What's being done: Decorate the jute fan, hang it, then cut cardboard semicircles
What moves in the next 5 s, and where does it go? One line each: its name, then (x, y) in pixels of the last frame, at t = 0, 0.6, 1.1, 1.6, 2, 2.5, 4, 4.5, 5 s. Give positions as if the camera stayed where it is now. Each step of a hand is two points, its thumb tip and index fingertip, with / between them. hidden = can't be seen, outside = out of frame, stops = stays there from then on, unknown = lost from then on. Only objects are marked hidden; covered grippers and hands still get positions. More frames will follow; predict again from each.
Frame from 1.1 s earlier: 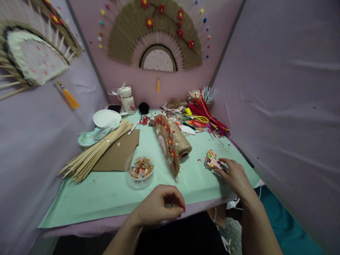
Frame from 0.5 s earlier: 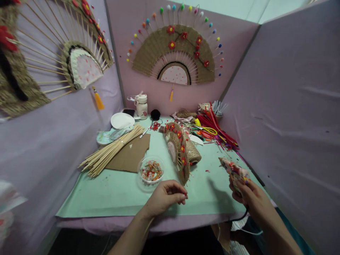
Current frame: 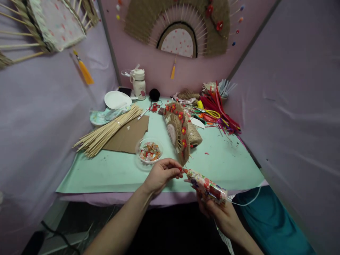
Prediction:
patterned hot glue gun: (206, 187) (204, 187) (203, 186) (203, 185) (202, 185) (202, 185) (201, 185) (231, 161) (220, 157)
small red bead: (182, 171) (180, 167) (180, 168) (180, 169) (180, 169) (180, 169) (179, 167) (181, 167) (189, 166)
left hand: (183, 170)/(180, 168) (183, 169)/(181, 167) (182, 169)/(180, 168) (182, 169)/(181, 168) (182, 170)/(181, 168) (183, 169)/(181, 169) (182, 168)/(179, 167) (182, 167)/(181, 166) (188, 165)/(189, 164)
right hand: (206, 199)/(197, 186) (201, 195)/(191, 185) (199, 194)/(190, 188) (200, 194)/(190, 189) (199, 194)/(190, 191) (199, 194)/(191, 190) (198, 194)/(193, 195) (222, 167)/(224, 164) (216, 162)/(226, 151)

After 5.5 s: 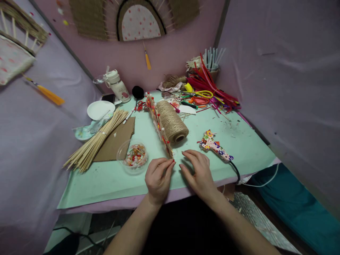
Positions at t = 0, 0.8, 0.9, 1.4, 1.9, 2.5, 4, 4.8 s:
right hand: (182, 164)/(181, 153) (180, 164)/(178, 156) (180, 164)/(178, 157) (180, 161)/(177, 152) (179, 161)/(177, 155) (179, 162)/(178, 153) (178, 164)/(178, 163) (175, 161)/(185, 157)

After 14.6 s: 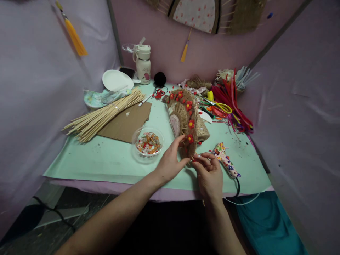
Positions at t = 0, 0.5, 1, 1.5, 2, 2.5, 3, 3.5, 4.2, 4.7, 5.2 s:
left hand: (189, 159)/(186, 135) (188, 158)/(186, 135) (189, 159)/(186, 135) (189, 158)/(186, 135) (189, 158)/(186, 135) (188, 159)/(186, 135) (188, 159)/(185, 134) (189, 158)/(186, 135) (188, 158)/(186, 135) (181, 156)/(189, 137) (178, 159)/(182, 151)
right hand: (193, 161)/(202, 155) (193, 161)/(203, 155) (193, 160)/(202, 155) (193, 160)/(202, 155) (193, 160)/(202, 155) (193, 160)/(203, 156) (194, 161)/(203, 156) (194, 160)/(203, 156) (195, 164)/(207, 161) (209, 165)/(211, 161) (207, 164)/(206, 160)

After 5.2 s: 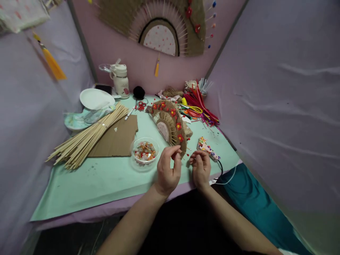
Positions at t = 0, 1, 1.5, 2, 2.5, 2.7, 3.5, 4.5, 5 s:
left hand: (177, 156)/(180, 148) (184, 236)/(188, 225) unknown
right hand: (198, 155)/(196, 153) (228, 168)/(236, 176) (236, 172)/(240, 177) (224, 177)/(223, 184) (213, 184)/(221, 194) (225, 196)/(221, 193) (217, 158)/(216, 165) (190, 164)/(191, 169) (191, 163)/(192, 168)

